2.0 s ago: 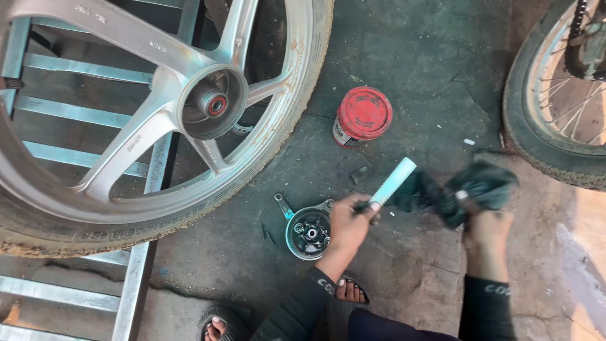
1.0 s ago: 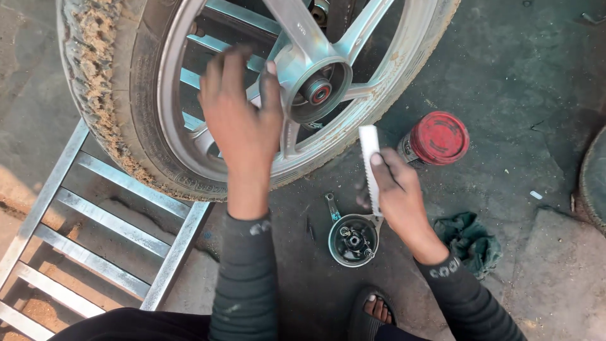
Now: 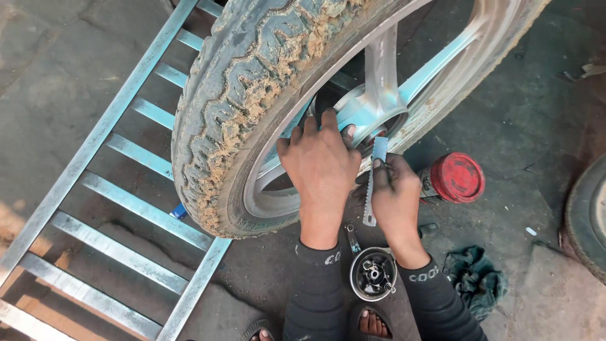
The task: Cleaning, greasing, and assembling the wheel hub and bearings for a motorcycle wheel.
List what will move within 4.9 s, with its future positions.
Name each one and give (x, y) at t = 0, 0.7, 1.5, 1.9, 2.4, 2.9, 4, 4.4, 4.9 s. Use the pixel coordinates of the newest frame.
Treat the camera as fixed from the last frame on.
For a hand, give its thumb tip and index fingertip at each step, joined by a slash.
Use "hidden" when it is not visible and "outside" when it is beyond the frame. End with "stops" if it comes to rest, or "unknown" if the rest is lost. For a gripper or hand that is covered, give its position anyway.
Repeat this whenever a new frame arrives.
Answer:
motorcycle wheel with silver spokes: (367, 109) (351, 122) (345, 116) stops
flat metal saw blade: (375, 180) (406, 186) (412, 186) (417, 187) (398, 210) (359, 208) (394, 207) stops
small bearing seal ring: (381, 134) (381, 134) hidden hidden (371, 139) (365, 145) (363, 141) (363, 144) (369, 144)
round red tub lid: (459, 177) (459, 177) (459, 177) (459, 177) (459, 177) (459, 177) (493, 171) (403, 193) (385, 187)
left hand: (348, 133)/(330, 124) (351, 137)/(334, 110) (377, 142)/(383, 142) (374, 146)/(379, 151) (363, 146)/(357, 139) (354, 151)/(350, 142) (351, 148)/(349, 138) (352, 150)/(351, 143) (358, 150)/(358, 142)
right hand: (378, 162)/(374, 168) (372, 161)/(362, 162) (380, 157)/(366, 165) (385, 158)/(369, 167) (378, 200)/(371, 201) (344, 200)/(344, 193) (483, 193)/(492, 187) (415, 214)/(415, 211) (387, 209)/(384, 201)

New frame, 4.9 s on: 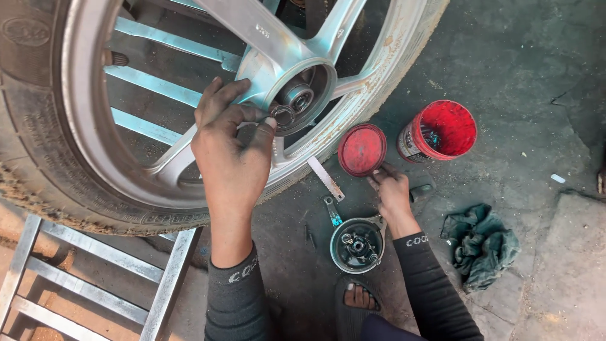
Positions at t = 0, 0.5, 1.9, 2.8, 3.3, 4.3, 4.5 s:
small bearing seal ring: (281, 117) (280, 119) (281, 117) (231, 119) (234, 121) stops
left hand: (267, 127)/(264, 117) (267, 129)/(263, 119) (268, 126)/(262, 118) (216, 124)/(215, 122) (218, 128)/(218, 126) (220, 128)/(223, 124) (220, 130)/(223, 126)
right hand: (377, 170)/(375, 161) (449, 129)/(452, 126) (447, 103)/(461, 114) (293, 159)/(338, 115) (280, 153)/(332, 114) (277, 153)/(324, 118) (326, 157)/(355, 123)

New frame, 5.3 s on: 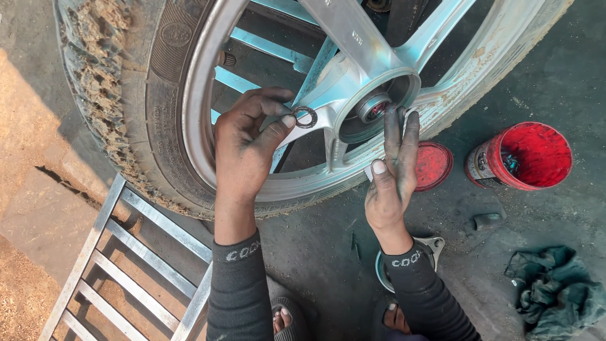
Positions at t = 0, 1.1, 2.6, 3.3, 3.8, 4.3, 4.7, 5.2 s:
left hand: (289, 122)/(291, 119) (288, 125)/(289, 121) (285, 125)/(286, 121) (287, 126)/(286, 123) (287, 128)/(284, 125) (285, 127)/(286, 125) (282, 126)/(283, 122) (275, 124)/(273, 116)
right hand: (378, 163)/(414, 114) (350, 167)/(408, 119) (326, 159)/(385, 121) (351, 166)/(399, 118) (356, 174)/(401, 128) (336, 159)/(393, 120) (364, 181)/(409, 133) (560, 189)/(562, 173)

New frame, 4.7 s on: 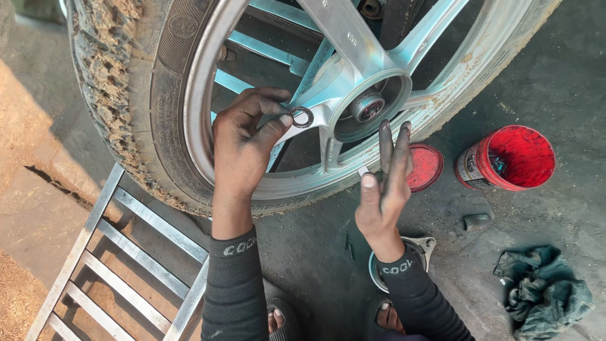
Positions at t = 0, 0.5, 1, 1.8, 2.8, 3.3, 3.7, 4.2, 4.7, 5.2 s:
motorcycle wheel with silver spokes: (356, 93) (371, 93) (389, 88) (382, 92) (361, 89) (357, 89) (358, 92) (358, 92) (363, 79) (370, 36)
small bearing seal ring: (301, 117) (299, 109) (304, 100) (298, 103) (303, 108) (303, 108) (330, 166) (293, 167) (270, 178) (370, 57)
left hand: (286, 122)/(287, 118) (279, 120)/(277, 112) (289, 110)/(288, 97) (284, 112)/(285, 99) (289, 114)/(287, 110) (289, 114)/(286, 110) (318, 169)/(315, 164) (291, 169)/(288, 162) (277, 175)/(267, 171) (363, 77)/(358, 63)
right hand: (366, 176)/(409, 131) (551, 187)/(553, 172) (517, 119)/(504, 132) (510, 120)/(501, 134) (410, 161)/(431, 118) (390, 162)/(418, 105) (437, 161)/(502, 121) (401, 173)/(472, 151) (318, 152)/(343, 131) (296, 139)/(296, 119)

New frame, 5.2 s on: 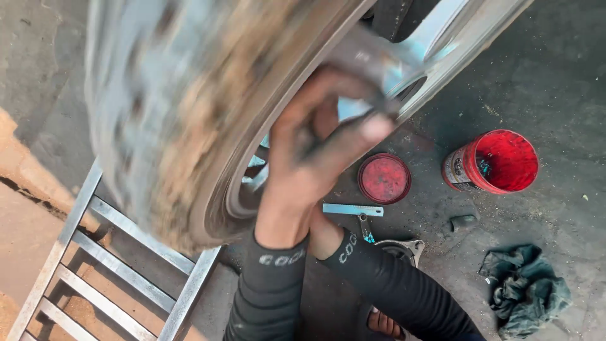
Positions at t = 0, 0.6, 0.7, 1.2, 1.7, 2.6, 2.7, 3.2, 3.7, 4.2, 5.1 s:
motorcycle wheel with silver spokes: (383, 81) (421, 58) (422, 60) (421, 99) (415, 145) (436, 127) (438, 125) (447, 127) (444, 127) (446, 127) (435, 131)
small bearing seal ring: (386, 107) (417, 91) (416, 95) (471, 155) (373, 135) (377, 128) (377, 128) (382, 129) (377, 128) stops
left hand: (379, 129)/(371, 110) (397, 94)/(396, 70) (395, 98)/(396, 77) (447, 160)/(440, 141) (359, 137)/(354, 126) (364, 130)/(356, 127) (365, 129)/(360, 125) (370, 129)/(367, 122) (366, 131)/(362, 124) (366, 128)/(365, 120) (362, 132)/(359, 127)
right hand: (286, 168)/(284, 143) (300, 154)/(289, 131) (303, 153)/(290, 130) (301, 154)/(288, 133) (457, 227)/(435, 179) (412, 171)/(449, 117) (413, 170)/(447, 117) (388, 162)/(441, 125) (400, 166)/(460, 133) (410, 163)/(461, 118) (400, 170)/(459, 131)

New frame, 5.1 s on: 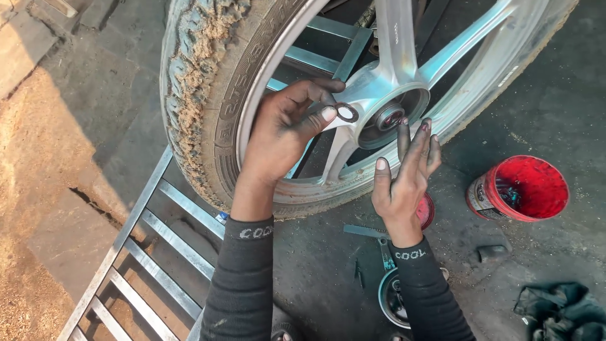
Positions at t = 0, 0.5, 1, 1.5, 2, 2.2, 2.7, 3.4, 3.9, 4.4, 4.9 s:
small bearing seal ring: (346, 113) (348, 112) (347, 111) (350, 110) (350, 111) (350, 111) (351, 111) (353, 113) (350, 112) (351, 111) (356, 104)
right hand: (379, 158)/(427, 125) (372, 158)/(415, 123) (371, 182)/(409, 137) (383, 178)/(407, 136) (384, 170)/(419, 132) (375, 168)/(421, 134) (363, 156)/(416, 131) (348, 157)/(399, 140) (414, 165)/(416, 136) (385, 170)/(413, 132) (369, 165)/(405, 124)

